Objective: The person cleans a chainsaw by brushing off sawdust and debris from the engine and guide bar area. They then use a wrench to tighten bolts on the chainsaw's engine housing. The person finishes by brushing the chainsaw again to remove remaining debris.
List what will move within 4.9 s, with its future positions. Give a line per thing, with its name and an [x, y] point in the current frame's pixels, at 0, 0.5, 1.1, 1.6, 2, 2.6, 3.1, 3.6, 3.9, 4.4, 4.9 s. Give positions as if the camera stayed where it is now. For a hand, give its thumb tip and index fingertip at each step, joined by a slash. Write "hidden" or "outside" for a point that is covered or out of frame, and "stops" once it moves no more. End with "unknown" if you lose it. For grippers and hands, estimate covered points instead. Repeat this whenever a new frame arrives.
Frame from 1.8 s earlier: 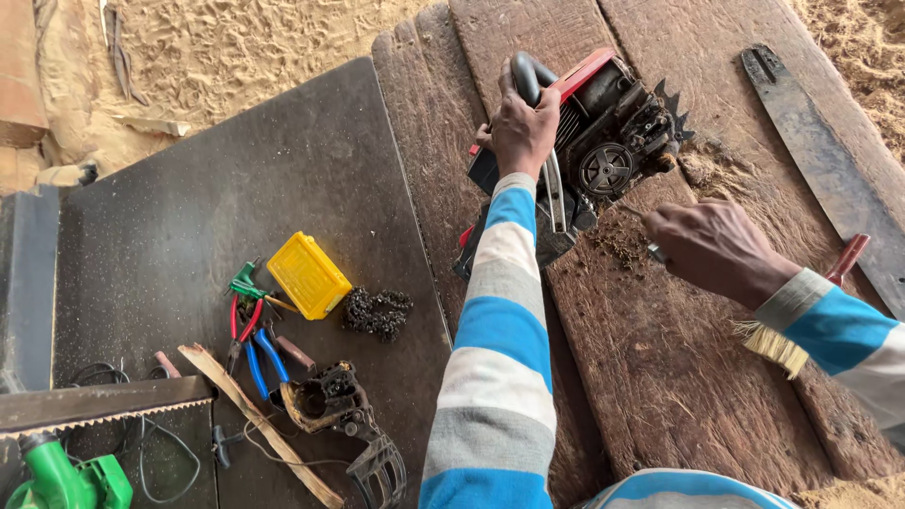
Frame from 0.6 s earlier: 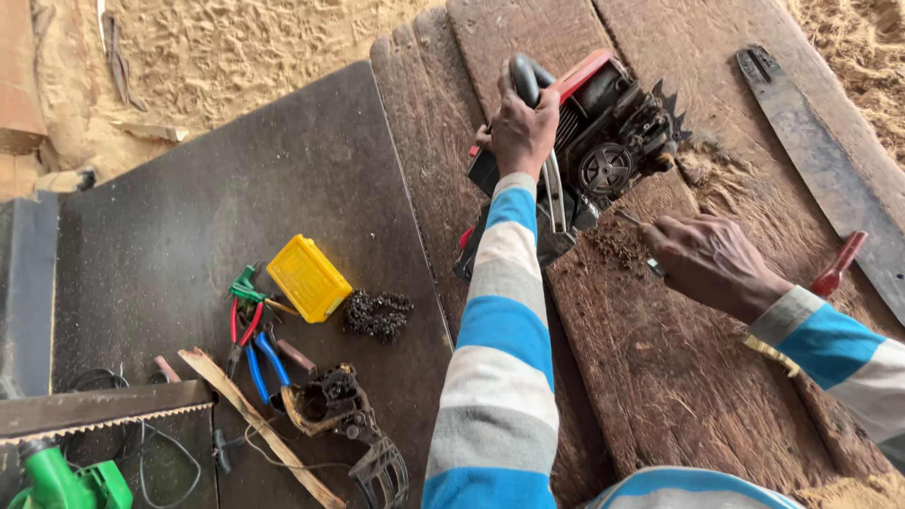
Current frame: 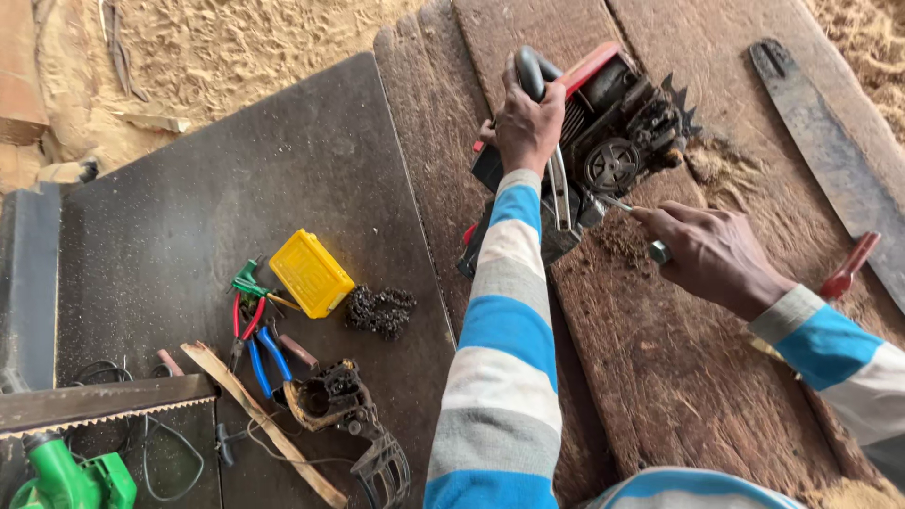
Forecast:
metal T-shaped socket wrench with screwdriver tip: [643, 221] [662, 240] [722, 183] [714, 203] [696, 200] [760, 133] [776, 100] [741, 123] [759, 115] [759, 138] [762, 141]
left hand: [551, 89]/[509, 59] [549, 89]/[505, 60] [545, 87]/[508, 62] [545, 88]/[518, 68] [554, 85]/[513, 57] [553, 87]/[509, 58] [553, 87]/[508, 58] [559, 91]/[516, 64] [556, 93]/[515, 66] [549, 101]/[530, 112] [556, 101]/[544, 102]
right hand: [666, 246]/[641, 219] [657, 248]/[644, 236] [719, 197]/[707, 187] [713, 218]/[705, 197] [701, 219]/[698, 201] [765, 139]/[758, 141] [769, 127]/[757, 126] [762, 132]/[755, 130] [772, 128]/[763, 119] [761, 136]/[744, 136] [767, 144]/[752, 135]

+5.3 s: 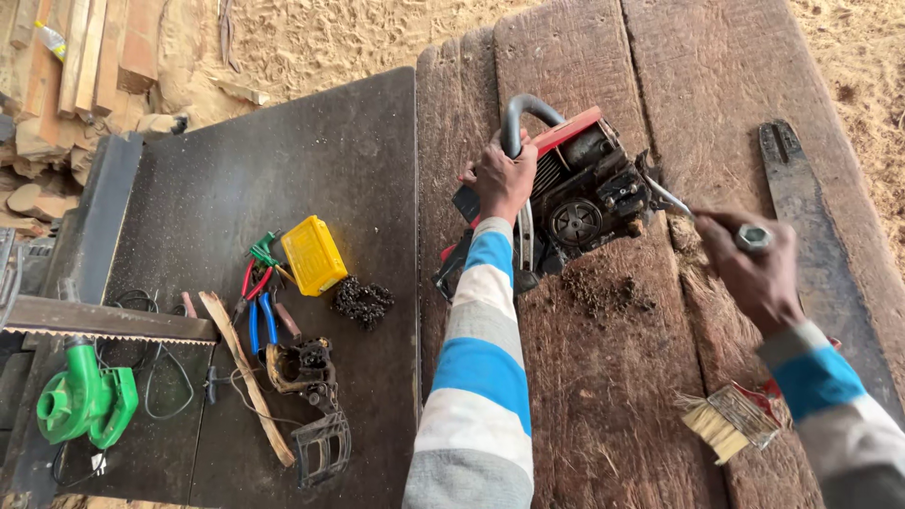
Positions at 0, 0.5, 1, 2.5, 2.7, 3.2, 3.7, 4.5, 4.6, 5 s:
metal T-shaped socket wrench with screwdriver tip: [699, 216] [687, 205] [662, 220] [661, 218] [674, 209] [665, 217] [678, 206] [663, 248] [659, 233] [656, 232]
right hand: [700, 222]/[694, 211] [692, 213]/[684, 203] [663, 226]/[659, 207] [674, 225]/[665, 211] [677, 215]/[667, 202] [681, 230]/[670, 213] [696, 229]/[679, 211] [669, 295]/[670, 241] [668, 286]/[666, 233] [656, 287]/[660, 230]

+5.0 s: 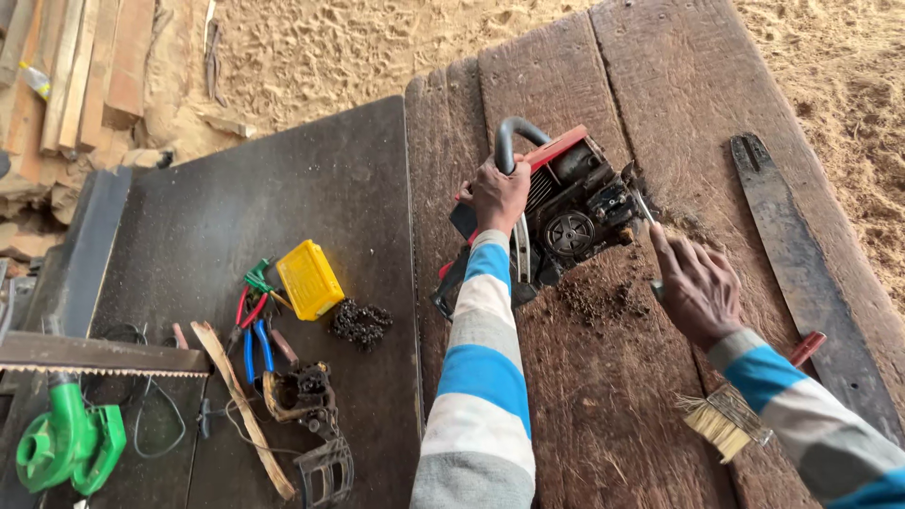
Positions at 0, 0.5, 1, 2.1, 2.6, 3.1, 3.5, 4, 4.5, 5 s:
metal T-shaped socket wrench with screwdriver tip: [655, 232] [660, 247] [652, 218] [651, 221] [682, 209] [684, 190] [704, 184] [687, 190] [678, 197] [691, 226]
right hand: [658, 286]/[659, 229] [662, 280]/[663, 228] [660, 275]/[658, 221] [669, 250]/[656, 211] [696, 227]/[683, 207] [710, 188]/[696, 188] [722, 171]/[710, 178] [693, 188]/[684, 189] [691, 200]/[682, 197] [691, 227]/[682, 220]

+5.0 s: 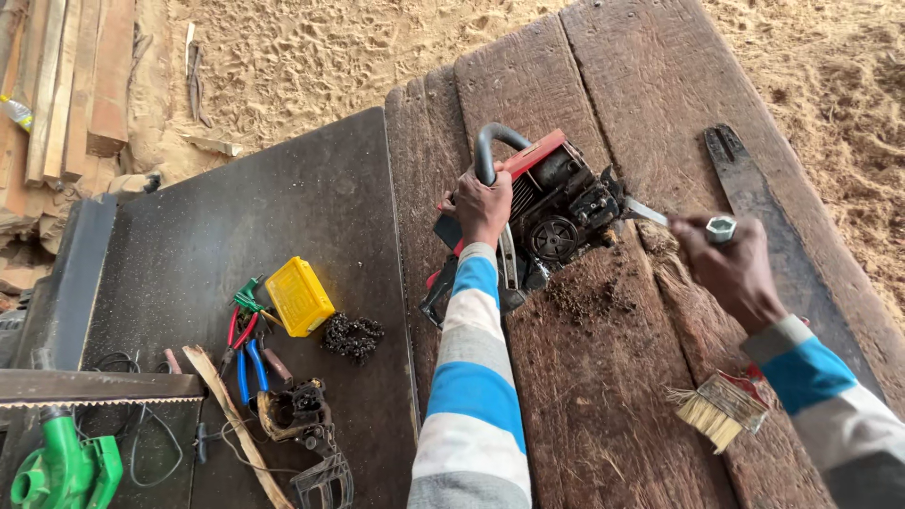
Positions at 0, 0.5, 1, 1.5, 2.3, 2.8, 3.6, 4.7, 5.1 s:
metal T-shaped socket wrench with screwdriver tip: [672, 223] [645, 217] [657, 256] [659, 237] [658, 251] [654, 263] [714, 224] [658, 243] [663, 264]
right hand: [672, 225]/[663, 218] [657, 231]/[649, 223] [662, 254]/[656, 244] [679, 268]/[664, 242] [668, 275]/[661, 247] [665, 283]/[656, 256] [714, 219]/[709, 221] [664, 248]/[658, 250] [667, 264]/[658, 264]

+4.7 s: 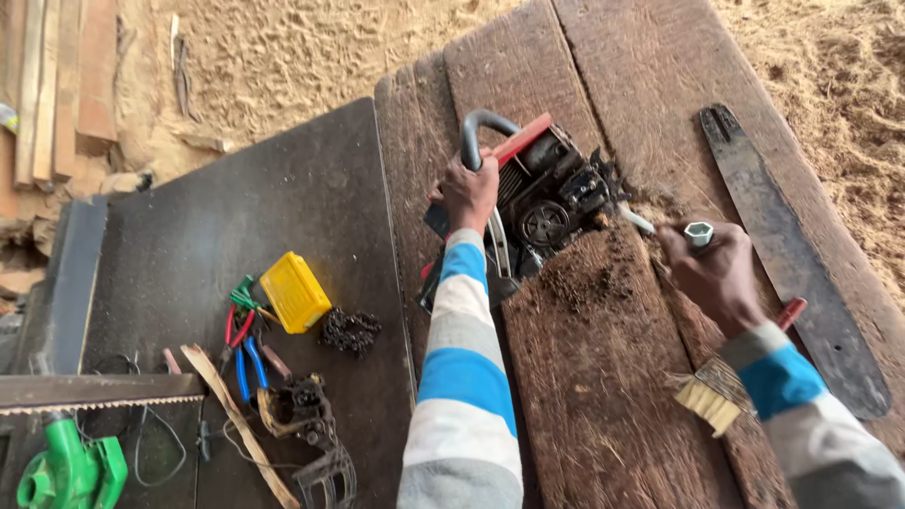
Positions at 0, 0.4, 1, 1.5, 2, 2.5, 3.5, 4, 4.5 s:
metal T-shaped socket wrench with screwdriver tip: [659, 230] [665, 252] [620, 260] [627, 244] [608, 255] [588, 258] [594, 255] [600, 261] [575, 283]
left hand: [490, 158]/[492, 153] [490, 157]/[492, 152] [492, 173]/[498, 167] [500, 180]/[495, 173] [502, 191]/[493, 180] stops
right hand: [666, 236]/[660, 238] [669, 252]/[660, 252] [634, 269]/[626, 255] [637, 244]/[630, 241] [615, 259]/[612, 248] [590, 272]/[590, 260] [599, 266]/[598, 259] [606, 267]/[598, 264] [581, 291]/[578, 280]

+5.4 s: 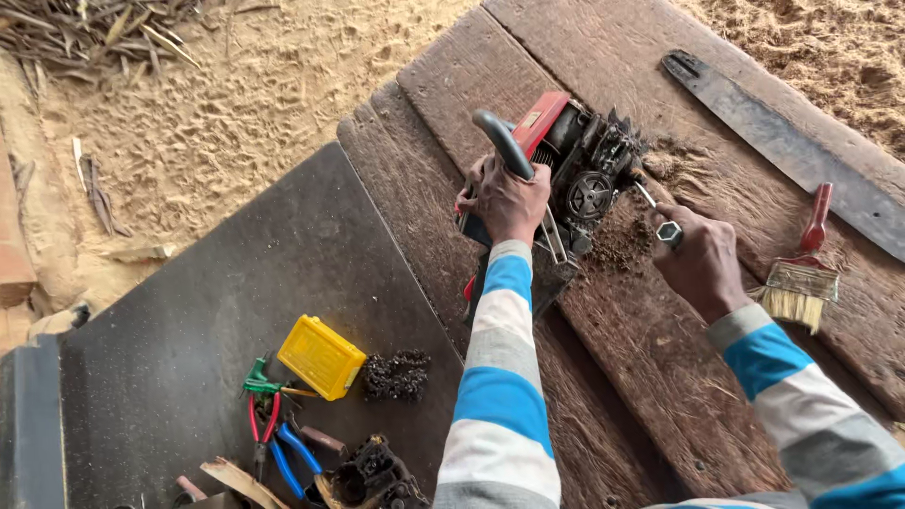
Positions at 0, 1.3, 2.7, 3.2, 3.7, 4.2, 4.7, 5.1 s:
metal T-shaped socket wrench with screwdriver tip: [656, 209] [652, 200] [707, 146] [686, 160] [702, 118] [677, 161] [711, 136] [721, 117]
right hand: [666, 227]/[660, 207] [674, 220]/[655, 201] [729, 142]/[720, 139] [720, 146]/[709, 142] [714, 116]/[714, 113] [706, 143]/[699, 147] [719, 124]/[715, 119] [729, 109]/[757, 124]

